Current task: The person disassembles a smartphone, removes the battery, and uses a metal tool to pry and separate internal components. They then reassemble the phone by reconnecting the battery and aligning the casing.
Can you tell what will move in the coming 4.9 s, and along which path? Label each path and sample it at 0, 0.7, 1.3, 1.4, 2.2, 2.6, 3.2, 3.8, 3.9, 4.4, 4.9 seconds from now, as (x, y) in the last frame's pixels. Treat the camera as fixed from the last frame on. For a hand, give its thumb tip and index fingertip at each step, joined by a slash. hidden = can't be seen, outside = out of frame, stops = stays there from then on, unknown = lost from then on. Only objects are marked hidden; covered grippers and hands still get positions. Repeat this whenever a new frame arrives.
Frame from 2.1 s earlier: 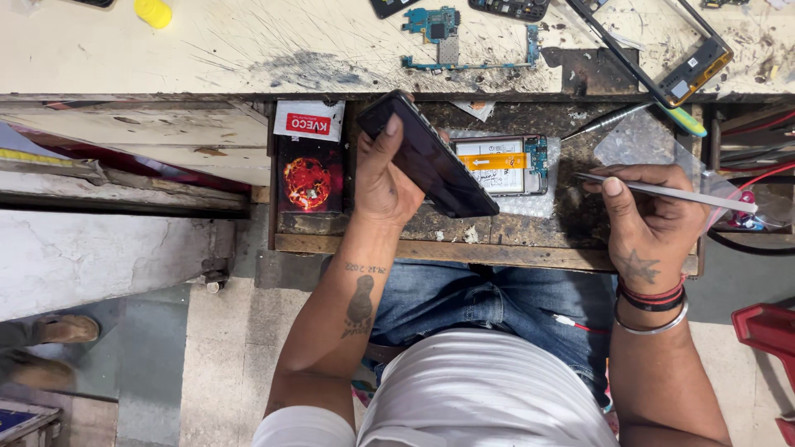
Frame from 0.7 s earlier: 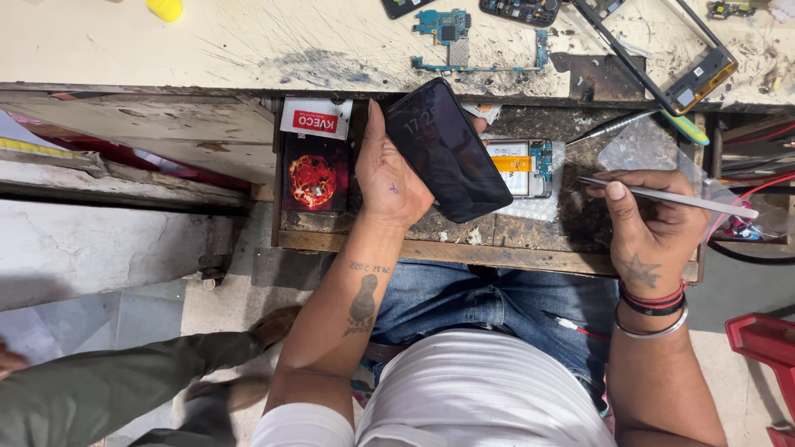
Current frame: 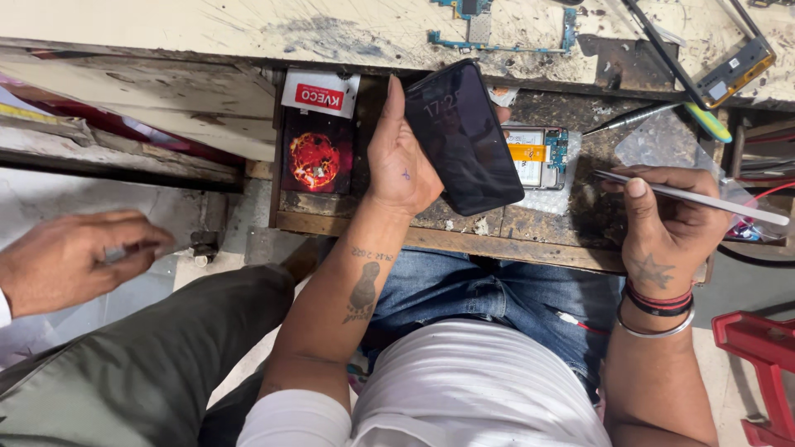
black smartphone with exposed yellow-edged battery: (463, 138) (454, 152) stops
metal tweezers: (691, 197) (693, 206) (569, 169) (567, 166) (562, 162) stops
left hand: (386, 81)/(470, 78) (439, 122)/(446, 110) (437, 120)/(447, 111) (440, 118)/(445, 108) (440, 116)/(443, 103) (442, 115)/(444, 100) (445, 115)/(446, 102) stops
right hand: (636, 180)/(643, 186) (628, 189)/(648, 187) (530, 162)/(546, 153) (528, 164)/(547, 152) (528, 158)/(543, 149) (526, 157)/(541, 148) (531, 159)/(542, 147) (529, 157)/(540, 145) (533, 161)/(541, 149) (529, 159)/(541, 149) (527, 156)/(536, 149)

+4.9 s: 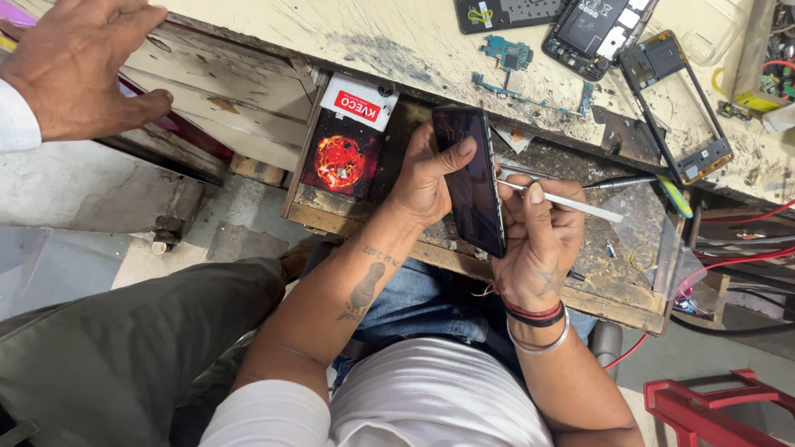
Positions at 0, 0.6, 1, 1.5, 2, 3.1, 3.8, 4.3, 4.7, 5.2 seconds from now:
black smartphone with exposed yellow-edged battery: (471, 180) (473, 178) (473, 177) (470, 177) (470, 179) (462, 188) (418, 184) (422, 192) (468, 185) (505, 170)
metal tweezers: (560, 200) (633, 204) (679, 251) (668, 267) (660, 265) (673, 293) (523, 199) (486, 223) (517, 223) (570, 198)
blue motherboard with copper shield: hidden hidden hidden hidden hidden hidden (405, 130) (419, 137) (486, 132) (530, 131)
opened phone with orange flex cable: (519, 175) (519, 175) (519, 175) (519, 175) (519, 175) (519, 175) (524, 190) (545, 194) stops
left hand: (473, 142)/(476, 134) (474, 143)/(475, 132) (469, 140)/(469, 133) (466, 144)/(472, 137) (467, 144)/(469, 130) (444, 146)/(469, 107) (360, 119)/(445, 96) (374, 112)/(472, 98) (424, 120)/(513, 124) (513, 184)/(529, 163)
right hand: (537, 191)/(544, 187) (623, 188)/(615, 198) (638, 231)/(646, 234) (626, 242)/(635, 250) (620, 239)/(627, 250) (652, 266)/(652, 261) (501, 231)/(530, 180) (458, 245)/(463, 224) (473, 249)/(468, 235) (562, 187)/(568, 162)

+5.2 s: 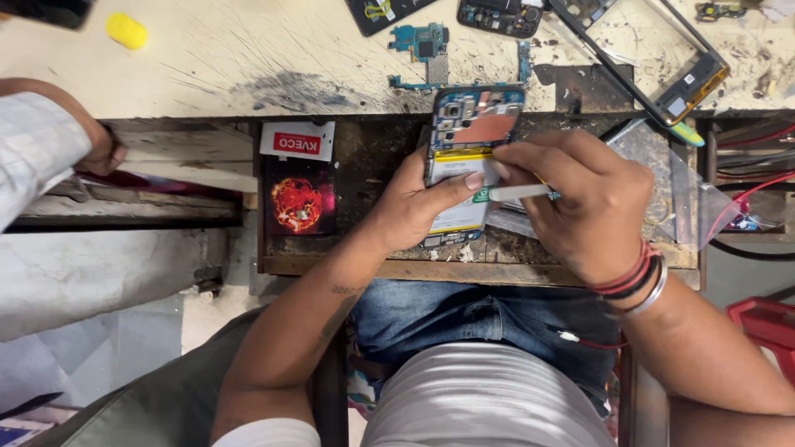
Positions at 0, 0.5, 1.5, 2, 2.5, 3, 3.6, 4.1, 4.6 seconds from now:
black smartphone with exposed yellow-edged battery: (465, 166) (468, 170) (476, 173) (482, 176) (470, 174) (469, 174) (479, 181) (478, 186) (472, 186)
metal tweezers: (528, 190) (505, 155) (511, 175) (501, 187) (562, 166) (578, 140) (567, 124) (569, 123) (580, 108)
blue motherboard with copper shield: (478, 117) (477, 122) (488, 123) (497, 124) (483, 125) (480, 125) (495, 137) (498, 146) (495, 144)
left hand: (474, 181)/(490, 149) (474, 182)/(488, 134) (487, 190)/(495, 132) (485, 195)/(494, 132) (473, 185)/(493, 137) (469, 183)/(491, 137) (479, 191)/(486, 134) (479, 196)/(495, 142) (467, 185)/(496, 147)
right hand: (519, 177)/(513, 153) (506, 149)/(499, 137) (491, 152)/(500, 149) (482, 156)/(488, 154) (515, 123)/(529, 119) (532, 117)/(537, 116) (505, 139)/(540, 115) (517, 138)/(552, 126) (521, 131)/(543, 129)

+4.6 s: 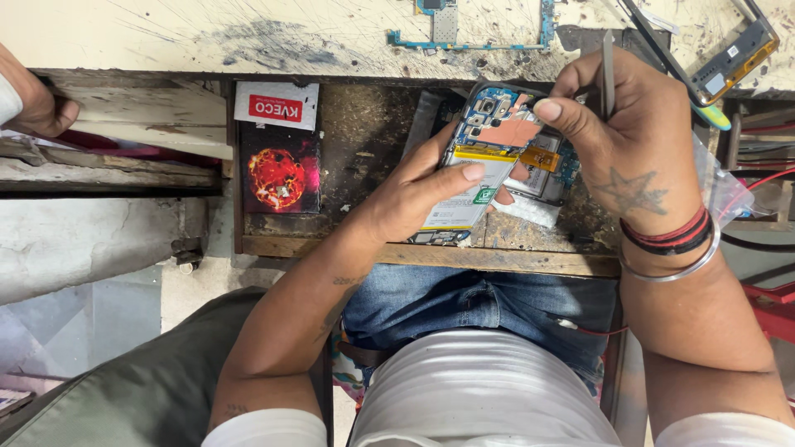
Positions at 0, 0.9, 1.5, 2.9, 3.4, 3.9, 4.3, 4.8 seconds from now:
black smartphone with exposed yellow-edged battery: (477, 165) (478, 182) (483, 184) (471, 171) (469, 167) (457, 155) (459, 156) (459, 161)
metal tweezers: (609, 79) (498, 151) (479, 144) (561, 148) (617, 141) (643, 124) (632, 138) hidden
blue motherboard with copper shield: (506, 118) (494, 131) (506, 140) (498, 128) (501, 138) (549, 92) (570, 87) outside
left hand: (473, 164)/(506, 121) (496, 176)/(524, 125) (494, 177)/(526, 124) (476, 175)/(505, 122) (466, 169)/(502, 135) (453, 160)/(493, 132) (446, 165)/(494, 129) (450, 170)/(498, 128)
right hand: (537, 103)/(562, 102) (527, 124)/(494, 116) (521, 116)/(494, 97) (511, 142)/(559, 113) (528, 142)/(544, 131) (553, 112)/(578, 107) (568, 102)/(602, 106) outside

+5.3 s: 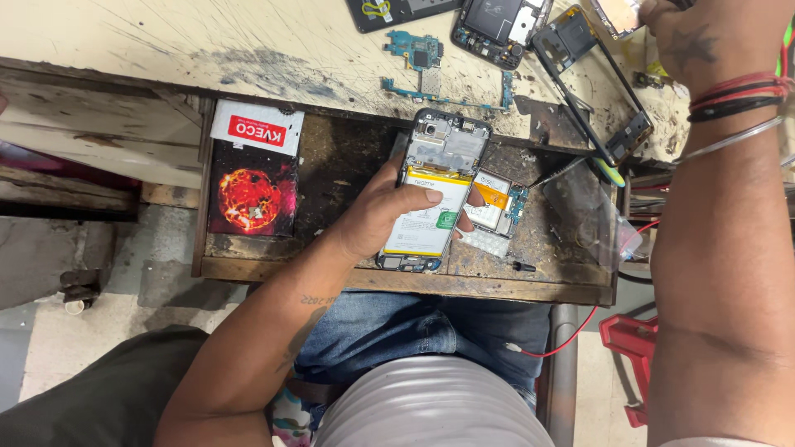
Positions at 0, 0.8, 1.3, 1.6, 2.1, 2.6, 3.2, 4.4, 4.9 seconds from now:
metal tweezers: hidden (657, 186) (548, 138) (538, 145) (536, 138) (530, 141) (530, 143) (541, 176) (530, 197)
blue motherboard with copper shield: (652, 49) (614, 20) stops
left hand: (433, 197)/(467, 158) (396, 143)/(476, 162) (407, 156)/(480, 174) (412, 157)/(481, 177) (417, 160)/(483, 182) (416, 161)/(483, 191) (418, 164)/(477, 200) (421, 161)/(481, 193) (422, 164)/(472, 186)

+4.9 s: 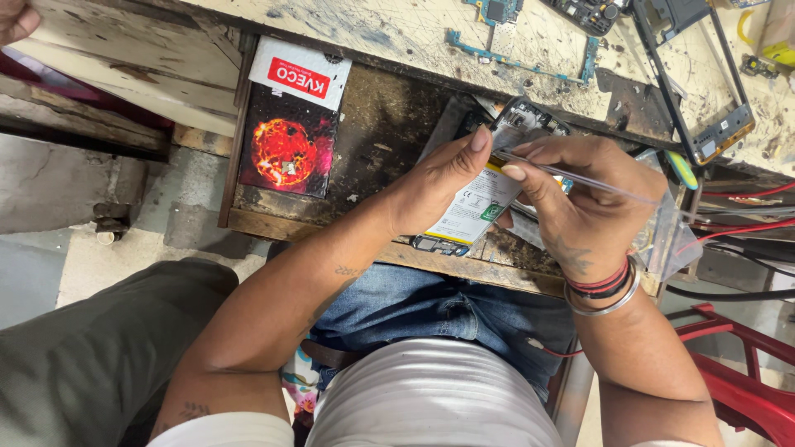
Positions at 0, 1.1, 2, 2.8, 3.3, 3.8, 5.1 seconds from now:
metal tweezers: (596, 185) (625, 147) (611, 162) (605, 171) (597, 185) (603, 152) (662, 156)
right hand: (512, 164)/(538, 163) (526, 148)/(551, 153) (516, 156)/(543, 161) (512, 158)/(536, 158) (502, 163)/(529, 156) (506, 152)/(525, 152) (608, 149)/(596, 138)

